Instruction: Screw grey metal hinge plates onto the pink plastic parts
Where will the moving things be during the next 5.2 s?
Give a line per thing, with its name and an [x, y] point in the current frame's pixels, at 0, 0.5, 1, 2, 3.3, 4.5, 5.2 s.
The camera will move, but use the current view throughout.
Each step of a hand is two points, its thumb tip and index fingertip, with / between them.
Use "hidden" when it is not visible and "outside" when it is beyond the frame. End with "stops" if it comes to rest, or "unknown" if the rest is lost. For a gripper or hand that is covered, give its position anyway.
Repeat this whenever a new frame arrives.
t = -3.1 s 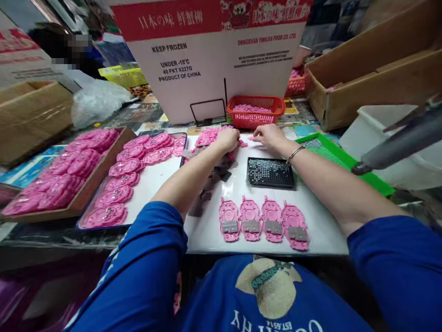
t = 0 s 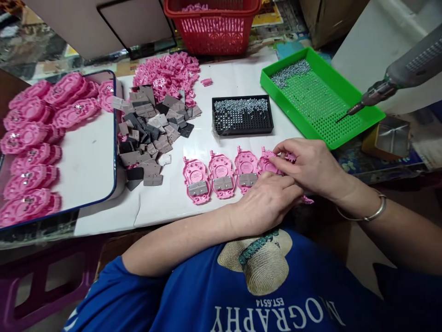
left hand: [304, 199]/[299, 201] [302, 199]/[297, 201] [299, 199]/[298, 201] [298, 198]/[295, 203] [295, 198]/[296, 203] [304, 201]/[297, 204] [293, 200]/[290, 200]
right hand: [273, 156]/[274, 158] [272, 155]/[273, 158] [272, 155]/[274, 156] [276, 157]/[278, 157] [271, 155]/[275, 158] [286, 155]/[274, 136] [276, 174]/[280, 152]

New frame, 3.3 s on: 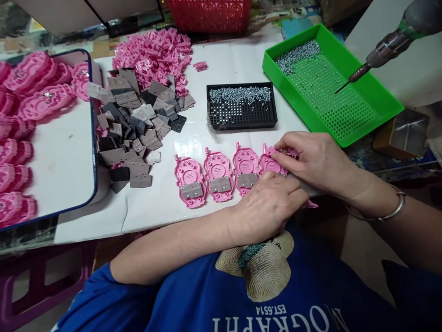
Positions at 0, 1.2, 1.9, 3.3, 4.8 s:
small pink plastic hinge piece: hidden [298, 150] [294, 158] [242, 151] [244, 152]
left hand: [300, 202]/[300, 205] [311, 208]/[301, 208] [299, 207]/[296, 206] [267, 202]/[268, 202] [258, 192]/[263, 196]
right hand: [274, 153]/[278, 156] [293, 155]/[279, 132] [282, 179]/[287, 152] [243, 154]/[248, 157] [244, 151]/[250, 157]

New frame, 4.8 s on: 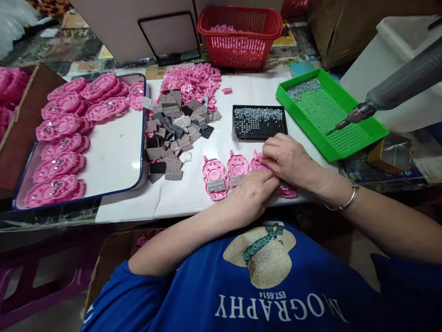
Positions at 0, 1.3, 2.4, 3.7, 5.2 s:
small pink plastic hinge piece: hidden [247, 164] [244, 162] [238, 156] hidden
left hand: [272, 189]/[276, 193] [243, 166]/[246, 174] [240, 167]/[242, 165] [239, 186]/[238, 191] [208, 179]/[204, 157]
right hand: [260, 156]/[264, 162] [256, 166]/[248, 161] [252, 165]/[246, 162] [236, 157]/[243, 162] [219, 175]/[211, 172]

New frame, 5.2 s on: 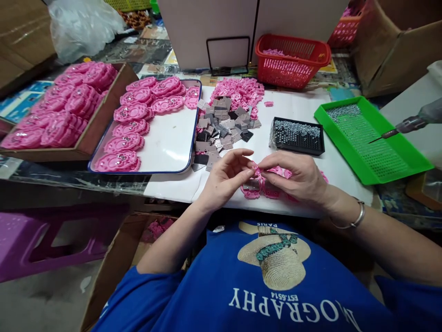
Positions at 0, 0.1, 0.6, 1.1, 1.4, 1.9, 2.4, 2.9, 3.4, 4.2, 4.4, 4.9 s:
grey electric screwdriver: [427, 116] [427, 116] [427, 116] [427, 116] [427, 116] [427, 116] [427, 116] [427, 116] outside [389, 61] [382, 62] [380, 65]
small pink plastic hinge piece: [256, 170] [257, 168] [257, 162] [261, 157] [251, 165] [246, 163] stops
left hand: [257, 174]/[255, 155] [258, 175]/[256, 158] [258, 166]/[255, 157] [251, 171]/[254, 157] [258, 196]/[257, 184] [259, 195]/[256, 183] [258, 196]/[258, 184] [256, 195]/[260, 185] [318, 210]/[318, 190] stops
right hand: [264, 174]/[257, 170] [263, 172]/[257, 166] [260, 170]/[256, 166] [261, 166]/[263, 156] [256, 165]/[252, 166] [248, 164]/[247, 165] [250, 161]/[254, 168] unknown

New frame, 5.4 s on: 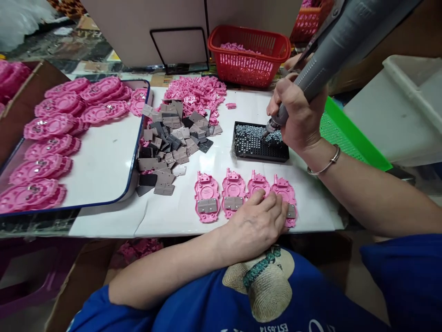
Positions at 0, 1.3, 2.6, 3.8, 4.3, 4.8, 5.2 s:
grey electric screwdriver: [325, 57] outside hidden [387, 149] outside hidden hidden
left hand: [286, 225]/[288, 203] [273, 145]/[278, 141] [294, 174]/[291, 174] [293, 229]/[291, 220] [293, 228]/[289, 225] [298, 212]/[296, 208] [302, 216]/[303, 207]
right hand: [280, 80]/[283, 73] [359, 69]/[362, 61] unknown

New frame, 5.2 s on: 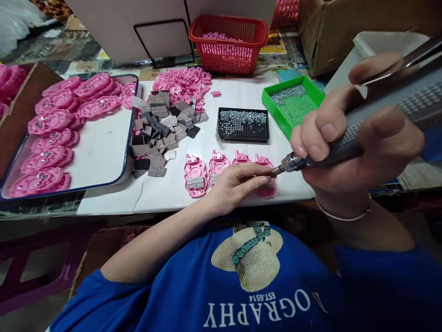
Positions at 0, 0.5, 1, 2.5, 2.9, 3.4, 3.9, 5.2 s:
grey electric screwdriver: [383, 113] [341, 105] [331, 111] [281, 33] [276, 76] [271, 97] [291, 48] [288, 88]
left hand: [271, 181]/[275, 174] [274, 198]/[273, 183] [275, 198]/[273, 184] [247, 192]/[252, 181] stops
right hand: [352, 117]/[371, 79] [288, 119]/[303, 97] [273, 131]/[290, 118] [238, 62]/[247, 59] [233, 92]/[245, 79] [227, 121]/[243, 111] [240, 80]/[252, 60] [244, 105]/[253, 88]

